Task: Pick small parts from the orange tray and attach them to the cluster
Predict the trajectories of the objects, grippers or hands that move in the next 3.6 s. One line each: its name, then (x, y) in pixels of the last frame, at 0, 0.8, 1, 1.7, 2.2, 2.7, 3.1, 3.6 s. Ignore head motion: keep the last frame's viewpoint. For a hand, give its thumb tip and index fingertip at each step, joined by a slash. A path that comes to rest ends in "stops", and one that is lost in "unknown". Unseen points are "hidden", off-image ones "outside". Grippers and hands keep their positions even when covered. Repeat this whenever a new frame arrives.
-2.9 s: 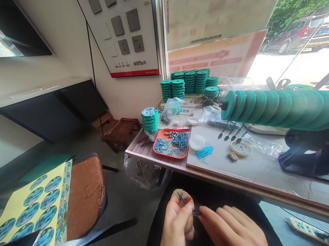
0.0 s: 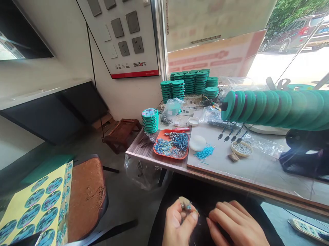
cluster of small blue and metal parts: (188, 206) (180, 200) (176, 198) (167, 194) (168, 196) (169, 198) (169, 200) (172, 210)
small silver metal part: hidden hidden hidden hidden hidden hidden (187, 196) (190, 202)
left hand: (200, 209)/(194, 216) (191, 204)/(188, 205) (188, 202)/(186, 205) (174, 192)/(172, 193) (165, 152)/(169, 152) (173, 144)/(172, 145) (188, 196)/(182, 196) (193, 204)/(183, 200)

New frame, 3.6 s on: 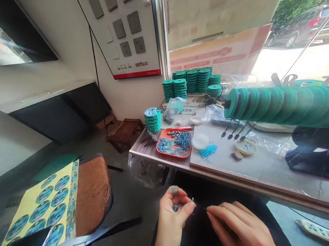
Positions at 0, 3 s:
left hand: (196, 201)/(185, 197) (191, 205)/(187, 213)
right hand: (216, 210)/(210, 214) (242, 170)/(225, 162)

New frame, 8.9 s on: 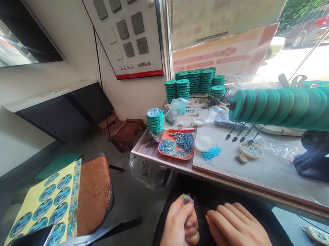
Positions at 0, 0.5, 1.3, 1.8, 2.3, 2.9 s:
left hand: (195, 199)/(189, 209) (198, 202)/(195, 209) (196, 202)/(195, 205) (197, 203)/(194, 205) (199, 203)/(195, 206) (197, 199)/(197, 207)
right hand: (213, 211)/(210, 223) (215, 208)/(214, 222) (212, 206)/(210, 217) (214, 205)/(213, 219) (212, 207)/(212, 219) (212, 211)/(201, 196)

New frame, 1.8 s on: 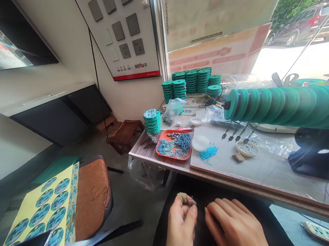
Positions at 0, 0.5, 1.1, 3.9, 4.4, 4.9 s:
cluster of small blue and metal parts: (190, 202) (188, 203) (185, 201) (184, 200) (184, 202) (191, 208)
left hand: (195, 204)/(192, 206) (197, 204)/(193, 207) (195, 200)/(195, 208) (188, 201)/(189, 203) (189, 200)/(191, 204) (191, 207)/(198, 212)
right hand: (211, 206)/(211, 219) (210, 208)/(210, 220) (209, 211)/(198, 197) unknown

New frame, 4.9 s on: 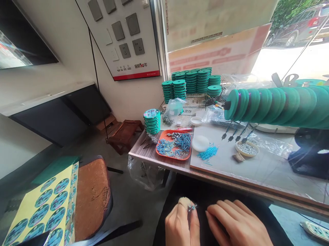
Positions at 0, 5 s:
left hand: (191, 207)/(198, 212) (185, 160)/(185, 159)

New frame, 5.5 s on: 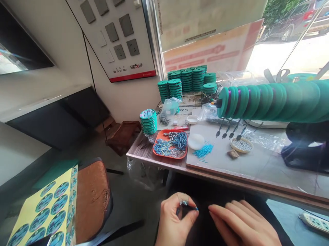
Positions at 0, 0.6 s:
right hand: (218, 211)/(212, 212) (211, 212)/(205, 213)

